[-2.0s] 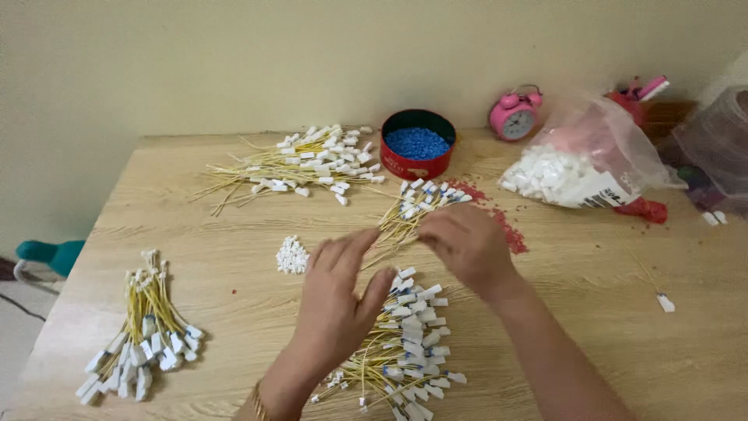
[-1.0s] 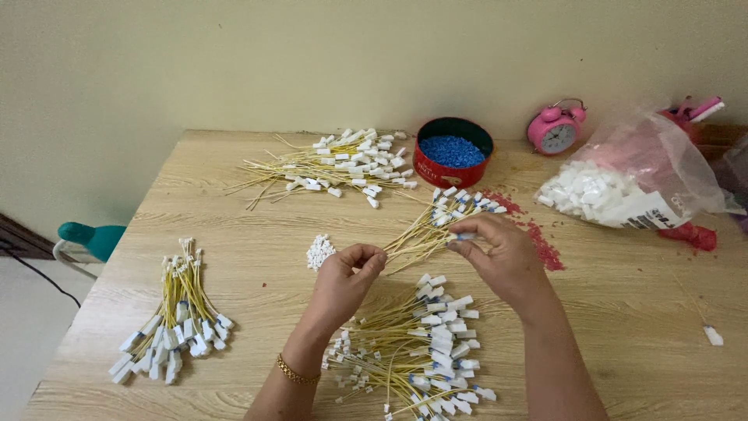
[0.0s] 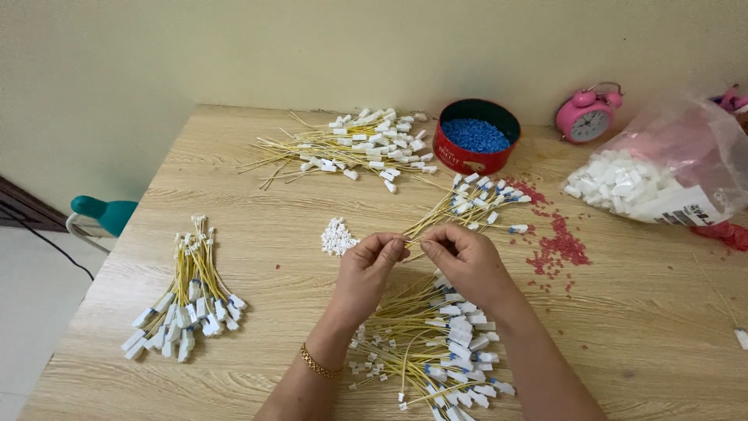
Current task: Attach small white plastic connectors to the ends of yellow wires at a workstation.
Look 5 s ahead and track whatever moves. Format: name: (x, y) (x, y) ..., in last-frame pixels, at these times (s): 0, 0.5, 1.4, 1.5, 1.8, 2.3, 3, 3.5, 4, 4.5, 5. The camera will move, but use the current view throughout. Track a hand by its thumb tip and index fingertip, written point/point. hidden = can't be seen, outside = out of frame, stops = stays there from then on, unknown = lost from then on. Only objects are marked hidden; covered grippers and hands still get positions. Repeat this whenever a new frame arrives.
left hand: (398, 243)/(407, 242) (400, 241)/(405, 242) (345, 214)/(336, 215) (345, 212)/(336, 214) (380, 228)/(380, 232) (405, 247)/(414, 246) (404, 244)/(413, 246) (401, 240)/(412, 238) (404, 243)/(415, 240) stops

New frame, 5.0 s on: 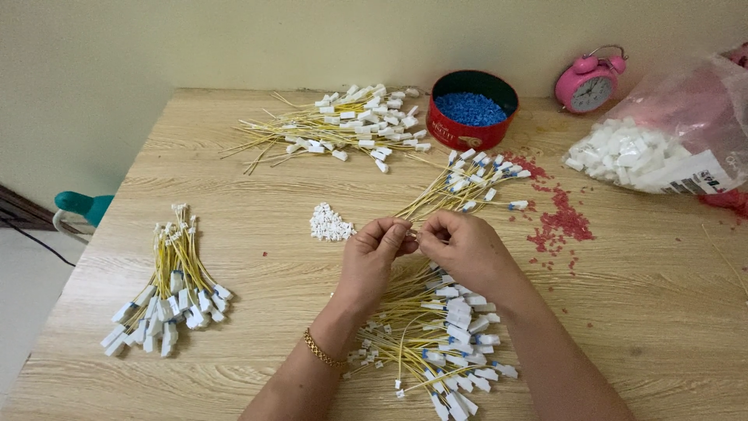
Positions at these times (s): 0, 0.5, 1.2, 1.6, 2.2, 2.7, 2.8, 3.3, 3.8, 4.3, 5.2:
yellow wire with white and blue plug: (417, 232) (417, 229) (429, 262) hidden hidden hidden hidden hidden hidden hidden hidden
yellow wire with white and blue plug: hidden hidden hidden hidden (495, 191) (488, 191) (501, 194) (521, 222) (414, 208) (391, 209) (403, 215)
left hand: (400, 227)/(410, 227) (404, 230)/(413, 231) (407, 247)/(412, 248) (405, 266)/(403, 270) (433, 238)/(433, 225) (480, 222)/(471, 193) (497, 215)/(489, 189) (486, 221)/(480, 230) (406, 216)/(408, 219) (366, 212)/(381, 208) (384, 218)/(395, 219)
right hand: (421, 238)/(425, 242) (419, 235)/(424, 243) (490, 193)/(491, 196) (501, 207)/(503, 200) (506, 202)/(509, 203) (511, 196)/(512, 191) (515, 203)/(510, 195) (567, 218)/(557, 207) (418, 213)/(421, 208) (399, 210)/(403, 213) (410, 219)/(412, 222)

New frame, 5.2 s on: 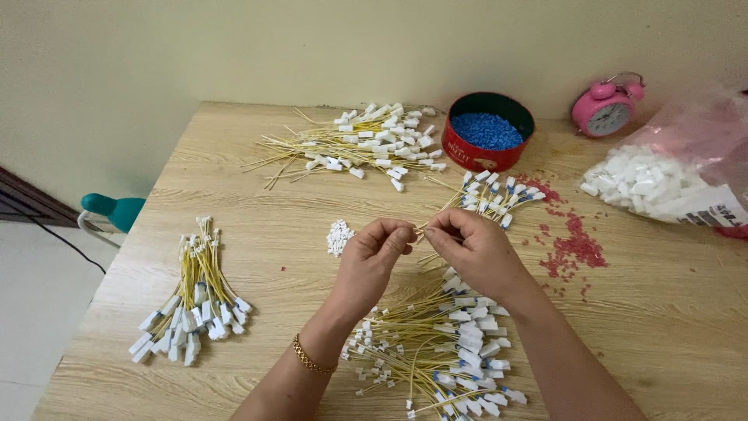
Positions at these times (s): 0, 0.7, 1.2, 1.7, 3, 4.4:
yellow wire with white and blue plug: (422, 229) (430, 237) (427, 239) (430, 240) (441, 249) hidden
left hand: (404, 231)/(414, 233) (391, 233)/(395, 233) (326, 257)/(320, 254) (347, 245)/(348, 247) (410, 251)/(415, 242) (395, 294)/(398, 288)
right hand: (429, 233)/(431, 237) (433, 240)/(435, 246) (432, 240)/(433, 247) (434, 243)/(438, 252) (433, 251)/(437, 252) (516, 208)/(519, 208)

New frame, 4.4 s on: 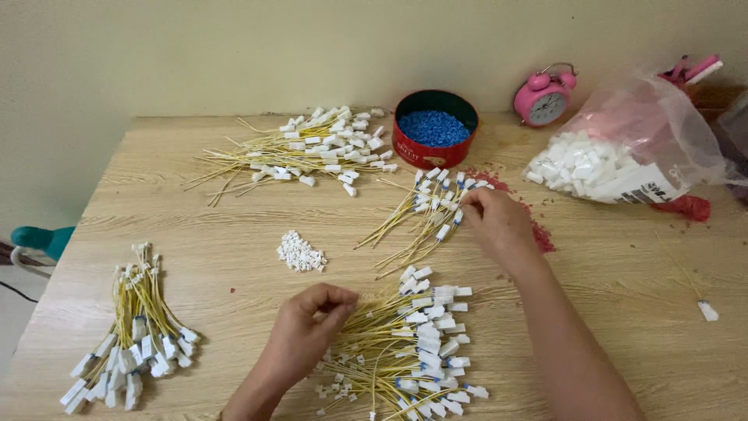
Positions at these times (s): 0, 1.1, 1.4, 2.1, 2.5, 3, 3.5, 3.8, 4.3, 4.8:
yellow wire with white and blue plug: hidden (455, 209) (427, 228) (396, 239) (368, 248) (367, 245) (366, 245) (368, 247) (374, 251) (385, 243)
left hand: (351, 307)/(354, 301) (374, 295)/(375, 282) (418, 239)/(410, 214) (347, 251)/(353, 254) (363, 257)/(365, 253) (352, 251)/(359, 246) (352, 248)/(359, 249) (354, 251)/(359, 247) (353, 251)/(359, 253) (279, 250)/(280, 236)
right hand: (464, 206)/(467, 206) (483, 201)/(483, 195) (443, 229)/(448, 224) (442, 236)/(446, 232) (372, 255)/(375, 245) (373, 247)/(377, 246) (372, 247)/(375, 251) (372, 248)/(375, 251) (370, 253)/(373, 255) (388, 244)/(390, 247)

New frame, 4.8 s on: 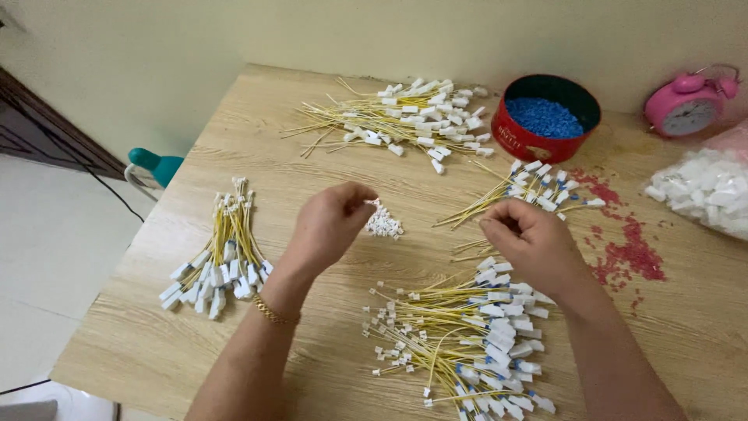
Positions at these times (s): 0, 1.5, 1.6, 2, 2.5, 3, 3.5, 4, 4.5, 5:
yellow wire with white and blue plug: (480, 223) (465, 235) (465, 234) (463, 233) (463, 235) (461, 235) (464, 251) hidden hidden hidden
yellow wire with white and blue plug: hidden hidden hidden hidden hidden hidden hidden (510, 212) (498, 224) (488, 235)
small white plastic connector: hidden hidden (448, 225) (447, 229) (453, 235) (455, 238) hidden hidden hidden hidden
left hand: (373, 207)/(376, 195) (441, 228)/(447, 222) (438, 227)/(444, 218) (436, 227)/(444, 222) (439, 233)/(449, 226) (443, 237)/(452, 231) (444, 242)/(451, 238) (417, 286)/(421, 281) (502, 235)/(504, 202) (439, 237)/(436, 243)
right hand: (484, 225)/(484, 229) (469, 235)/(471, 240) (468, 235)/(470, 241) (469, 236)/(469, 239) (468, 236)/(468, 240) (464, 238)/(465, 244) (469, 233)/(470, 247) (543, 201)/(552, 195) (522, 229)/(518, 230) (551, 229)/(548, 235)

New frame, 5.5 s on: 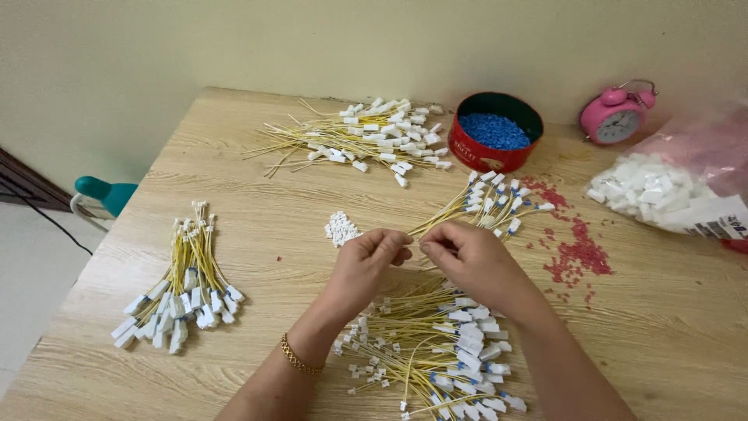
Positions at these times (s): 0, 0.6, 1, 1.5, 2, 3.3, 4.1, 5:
left hand: (400, 239)/(409, 246) (404, 244)/(411, 241) (402, 240)/(408, 245) (404, 242)/(412, 239) (405, 244)/(409, 244) (373, 238)/(369, 235) (395, 235)/(404, 236) (399, 240)/(407, 239)

